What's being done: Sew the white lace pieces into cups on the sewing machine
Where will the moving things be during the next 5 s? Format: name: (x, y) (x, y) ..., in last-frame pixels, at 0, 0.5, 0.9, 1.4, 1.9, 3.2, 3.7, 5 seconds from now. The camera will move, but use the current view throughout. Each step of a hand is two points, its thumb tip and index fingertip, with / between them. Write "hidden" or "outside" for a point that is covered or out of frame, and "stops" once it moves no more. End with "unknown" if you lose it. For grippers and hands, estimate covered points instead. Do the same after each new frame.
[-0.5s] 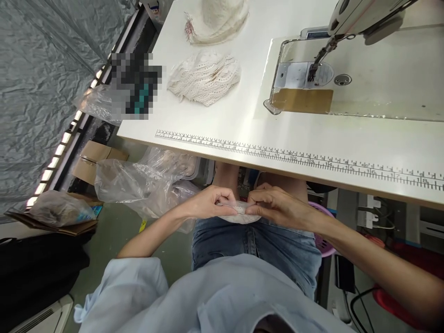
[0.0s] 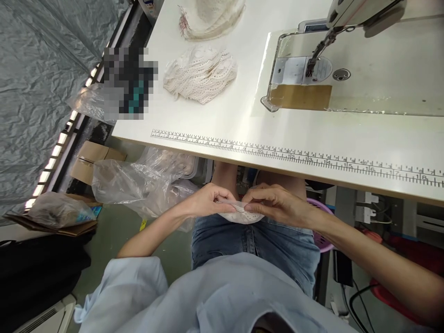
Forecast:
white lace cup piece: (242, 216) (238, 213) (245, 217) (233, 208) (231, 215) (232, 211) (233, 213) (232, 210)
sheer white mesh lining piece: (242, 212) (240, 207) (246, 212) (235, 203) (231, 207) (235, 202) stops
left hand: (238, 211)/(238, 212) (234, 209)/(232, 210) (239, 217)/(240, 213) (226, 210)/(223, 209) (221, 211)/(217, 208) (227, 209)/(220, 205) (225, 209)/(216, 204) (230, 209)/(229, 204)
right hand: (245, 208)/(245, 213) (250, 218)/(250, 213) (252, 207)/(248, 210) (248, 220)/(242, 201) (244, 215)/(250, 210) (246, 213)/(253, 213) (245, 222)/(225, 192) (245, 212)/(248, 213)

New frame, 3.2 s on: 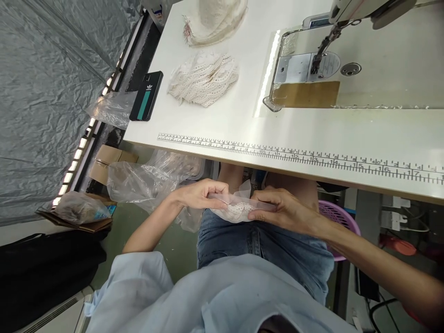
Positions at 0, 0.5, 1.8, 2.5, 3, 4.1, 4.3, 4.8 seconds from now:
left hand: (228, 209)/(222, 205) (226, 209)/(218, 204) (231, 210)/(231, 205) (231, 212)/(239, 199) (230, 215)/(234, 205) (229, 210)/(229, 211) (226, 213)/(229, 211) (233, 212)/(237, 208)
right hand: (248, 214)/(257, 214) (246, 223)/(227, 192) (247, 212)/(250, 214) (241, 212)/(256, 211) (245, 211)/(252, 212) (246, 212)/(253, 214) (243, 214)/(249, 217) (244, 216)/(250, 219)

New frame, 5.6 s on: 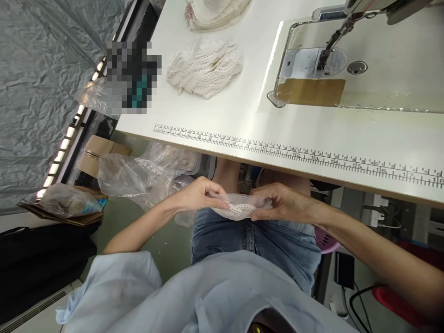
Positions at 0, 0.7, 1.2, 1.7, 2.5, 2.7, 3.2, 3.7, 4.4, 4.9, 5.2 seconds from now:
white lace cup piece: (239, 210) (241, 211) (237, 206) (235, 205) (238, 211) (237, 211) (237, 213) (230, 212) (213, 212) (235, 191) (240, 126)
sheer white mesh lining piece: (241, 203) (245, 200) (242, 194) (241, 193) (239, 198) (239, 198) (238, 201) (233, 200) (226, 205) (269, 200) (439, 113)
left hand: (230, 209)/(230, 206) (223, 206)/(220, 204) (218, 199)/(210, 198) (217, 197)/(210, 197) (211, 206)/(204, 205) (210, 209)/(204, 208) (208, 209)/(201, 208) (206, 202)/(200, 201) (223, 211)/(217, 207) (233, 171)/(215, 177) (313, 36)/(270, 71)
right hand: (252, 219)/(250, 216) (268, 218)/(263, 212) (273, 219)/(259, 200) (268, 210)/(256, 189) (268, 212)/(257, 191) (268, 212)/(257, 191) (272, 204)/(258, 194) (276, 198)/(258, 189) (246, 214)/(241, 193) (312, 191)/(312, 197) unknown

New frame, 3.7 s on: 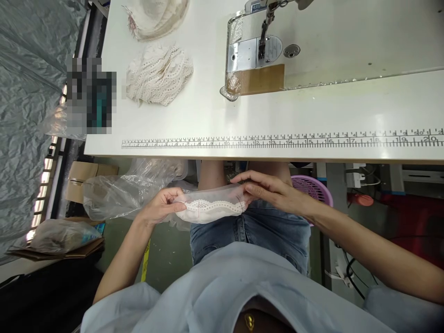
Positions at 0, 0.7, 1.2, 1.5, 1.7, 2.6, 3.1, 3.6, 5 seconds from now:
white lace cup piece: (210, 211) (193, 215) (202, 191) (176, 134) (210, 32) (217, 65) (238, 103) (245, 93) (232, 123)
sheer white mesh lining piece: (212, 198) (204, 205) (231, 194) (350, 85) outside stops
left hand: (187, 207)/(183, 206) (201, 212)/(197, 209) (194, 174)/(183, 182) (198, 45)/(190, 77) unknown
right hand: (246, 188)/(232, 182) (226, 209)/(219, 190) (262, 177)/(268, 182) unknown

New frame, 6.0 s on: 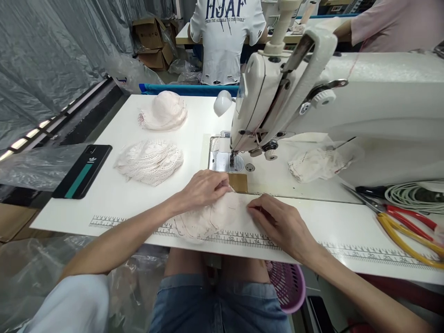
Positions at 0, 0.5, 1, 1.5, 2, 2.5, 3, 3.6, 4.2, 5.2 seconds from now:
white lace cup piece: (211, 216) (210, 215) (210, 209) (212, 206) (210, 193) (219, 185) (218, 180) (216, 169) (214, 160) (208, 151)
left hand: (231, 186)/(224, 190) (227, 182)/(225, 187) (225, 176)/(224, 181) (224, 170)/(224, 179) (223, 167)/(223, 170) (221, 157)/(228, 161) (230, 170)/(232, 170) (226, 159)/(227, 164) (224, 156)/(228, 162) (228, 168)/(229, 168)
right hand: (254, 209)/(249, 210) (252, 204)/(245, 203) (250, 198)/(242, 195) (248, 192)/(240, 186) (240, 196)/(238, 188) (237, 199)/(238, 187) (253, 185)/(248, 175) (239, 191)/(237, 177) (239, 187)/(236, 175) (240, 187)/(236, 176)

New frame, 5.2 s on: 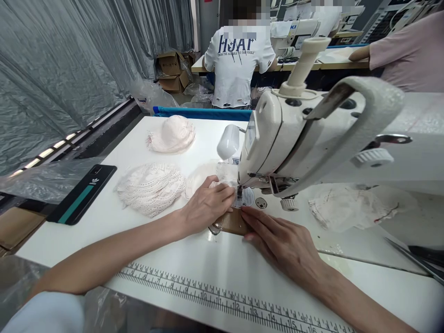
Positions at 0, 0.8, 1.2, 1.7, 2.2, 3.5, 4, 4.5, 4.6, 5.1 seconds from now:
white lace cup piece: (211, 181) (219, 208) (220, 283) outside outside outside outside outside outside outside
sheer white mesh lining piece: (357, 206) (357, 206) (357, 206) (357, 206) (357, 206) (348, 243) hidden outside outside outside
left hand: (233, 203)/(234, 202) (210, 261)/(221, 233) (193, 289)/(196, 285) outside outside outside outside outside outside outside
right hand: (246, 231)/(242, 215) (229, 287)/(232, 240) outside outside outside (365, 236)/(351, 238) unknown

